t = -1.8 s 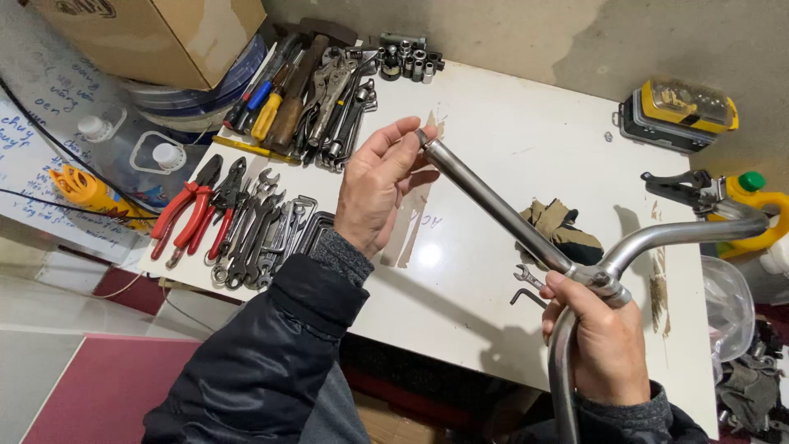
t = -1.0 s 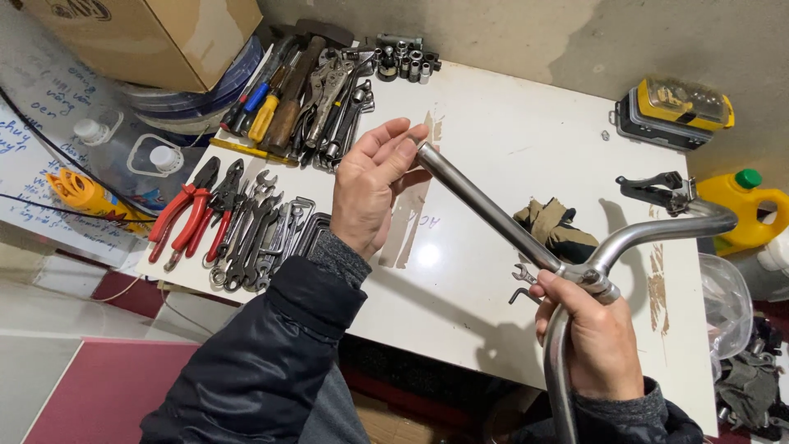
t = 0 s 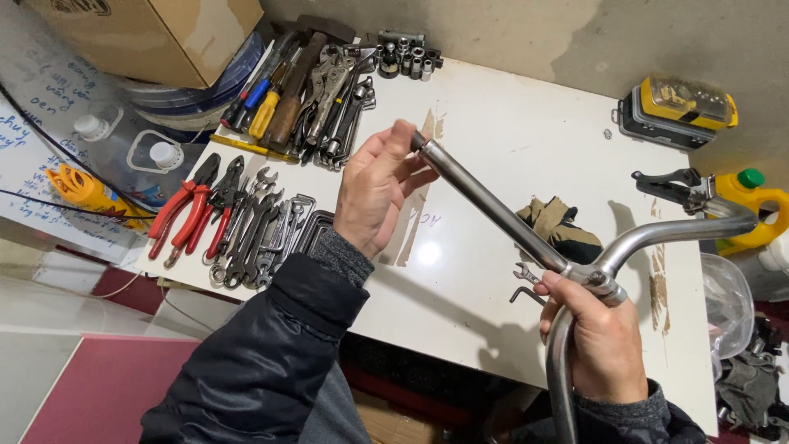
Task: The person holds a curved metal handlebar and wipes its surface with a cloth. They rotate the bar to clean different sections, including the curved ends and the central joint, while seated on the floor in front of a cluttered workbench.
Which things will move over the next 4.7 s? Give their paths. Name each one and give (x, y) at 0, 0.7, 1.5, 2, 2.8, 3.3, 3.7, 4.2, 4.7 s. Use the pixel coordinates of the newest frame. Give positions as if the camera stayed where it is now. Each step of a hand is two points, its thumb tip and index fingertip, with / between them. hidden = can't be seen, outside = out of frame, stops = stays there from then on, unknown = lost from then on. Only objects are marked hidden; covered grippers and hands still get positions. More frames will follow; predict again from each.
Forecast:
left hand: (401, 126)/(415, 138) (403, 135)/(408, 122) (407, 139)/(416, 124) (408, 140)/(422, 126) (412, 138)/(424, 129) (414, 142)/(422, 124) stops
right hand: (549, 275)/(546, 286) (549, 272)/(550, 283) (551, 273)/(549, 279) (550, 273)/(546, 288) (554, 274)/(548, 288) (559, 275)/(560, 273) (560, 275)/(567, 266) stops

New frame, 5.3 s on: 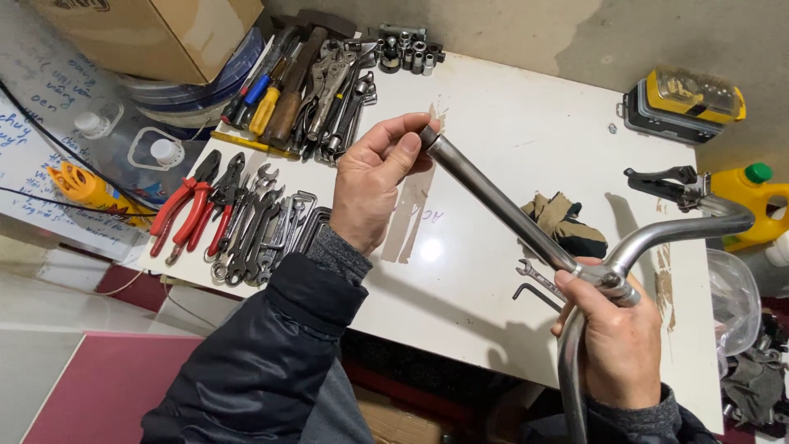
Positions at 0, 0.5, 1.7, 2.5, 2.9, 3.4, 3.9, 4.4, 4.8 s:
curved metal handlebar with stem: (609, 277) (612, 280) (612, 281) (610, 282) (610, 281) (609, 283) (611, 283) (607, 282) (570, 280)
left hand: (416, 137)/(426, 119) (420, 141)/(437, 115) (419, 140)/(428, 121) (425, 142)/(427, 121) (422, 142)/(428, 128) (419, 144)/(432, 123) (428, 150)/(433, 134) (453, 172)/(437, 144) (415, 159)/(408, 147)
right hand: (560, 274)/(573, 265) (564, 277)/(577, 268) (562, 275)/(577, 266) (562, 277)/(576, 269) (562, 277)/(576, 269) (559, 281)/(570, 272) (561, 280)/(576, 271) (560, 276)/(575, 272) (533, 280)/(547, 273)

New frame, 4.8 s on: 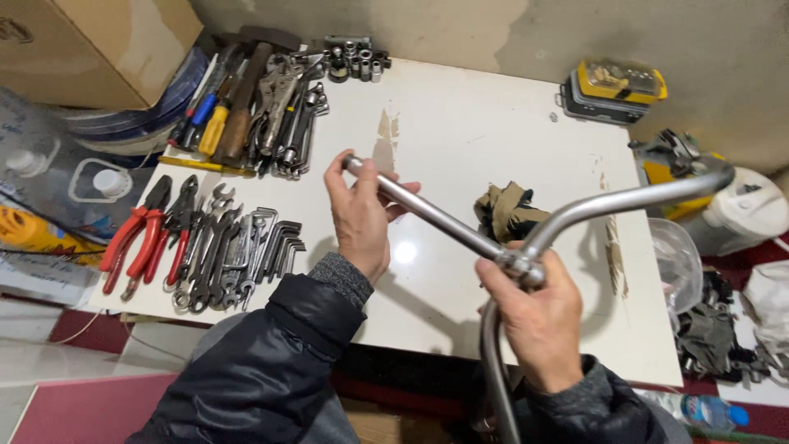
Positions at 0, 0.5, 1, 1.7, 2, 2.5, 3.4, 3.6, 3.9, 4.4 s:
curved metal handlebar with stem: (520, 263) (444, 254) (419, 249) (436, 277) (425, 304) (428, 311) (437, 313) stops
left hand: (364, 165)/(357, 154) (320, 150)/(328, 152) (296, 141)/(307, 144) (298, 153)/(313, 165) (283, 169)/(291, 169) (295, 183)/(308, 184) stops
right hand: (487, 267)/(499, 259) (415, 269)/(450, 254) (444, 261)/(439, 235) (472, 298)/(459, 300) (470, 306)/(432, 342) (458, 315)/(433, 341) (456, 331)/(450, 318) (458, 322)/(443, 328) (453, 331)/(440, 321) (458, 329)/(448, 323)

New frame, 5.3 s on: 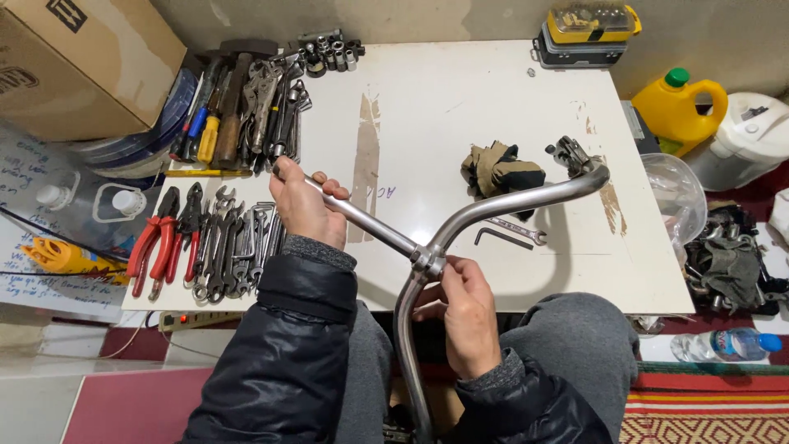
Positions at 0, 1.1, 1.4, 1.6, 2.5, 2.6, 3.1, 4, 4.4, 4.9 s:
curved metal handlebar with stem: (428, 261) (430, 262) (430, 264) (430, 264) (428, 263) (427, 263) (425, 260) (468, 210) (431, 157) (422, 113)
left hand: (281, 161)/(292, 160) (281, 158)/(289, 159) (284, 159)/(290, 160) (283, 158)/(295, 159) (280, 159)/(290, 159) (280, 160)/(286, 160) (275, 158)/(286, 161) (458, 182)/(461, 155) (398, 92)/(441, 172) (397, 57)/(424, 121)
right hand: (445, 262)/(432, 263) (443, 267)/(434, 269) (442, 267)/(437, 274) (442, 267)/(434, 274) (433, 272)/(428, 283) (431, 270)/(425, 280) (434, 268)/(424, 282) (503, 178)/(500, 169) (505, 127)/(489, 124) (491, 192)/(481, 175)

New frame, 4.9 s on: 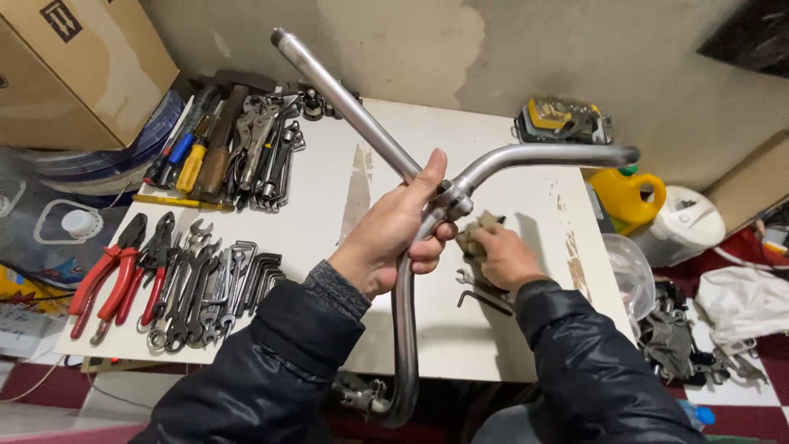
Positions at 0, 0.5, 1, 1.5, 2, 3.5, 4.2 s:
curved metal handlebar with stem: (452, 200) (466, 172) (505, 200) (470, 286) (442, 401) (470, 435) (444, 437)
black and tan cloth: (482, 241) (514, 201) (582, 187) (527, 274) (741, 313) (576, 351) (652, 366)
left hand: (439, 148)/(450, 205) (454, 122)/(465, 193) (506, 154)/(502, 221) (468, 248)/(463, 316) (413, 352)/(455, 422) (456, 375)/outside (431, 378)/(447, 442)
right hand: (477, 257)/(468, 239) (558, 195)/(524, 164) (664, 160)/(633, 133) (570, 223)/(544, 221) (762, 286)/(726, 246) (566, 398)/(557, 349) (640, 375)/(626, 345)

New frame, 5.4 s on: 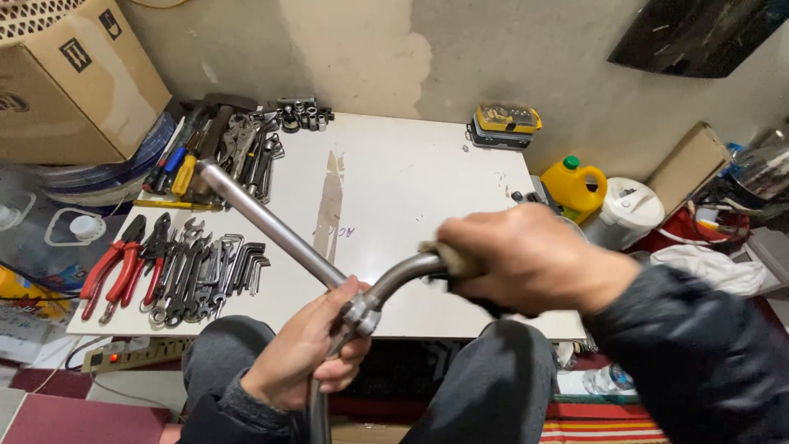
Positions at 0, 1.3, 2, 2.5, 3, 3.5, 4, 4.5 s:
curved metal handlebar with stem: (361, 313) (361, 307) (344, 279) (369, 292) (378, 281) (386, 300) (402, 294) (400, 311)
black and tan cloth: (466, 268) (460, 242) (471, 257) (476, 244) (426, 268) (485, 250) (450, 262) (532, 265)
left hand: (354, 280)/(377, 307) (365, 284)/(357, 319) (341, 258)/(345, 292) (368, 271)/(367, 309) (381, 271)/(380, 308) (390, 284)/(385, 317) (417, 285)/(398, 321) (412, 296)/(396, 320)
right hand: (456, 289)/(449, 253) (393, 218)/(408, 234) (498, 244)/(487, 223) (510, 224)/(501, 206) (434, 276)/(423, 245) (485, 253)/(498, 226) (458, 259)/(466, 231) (585, 252)/(562, 217)

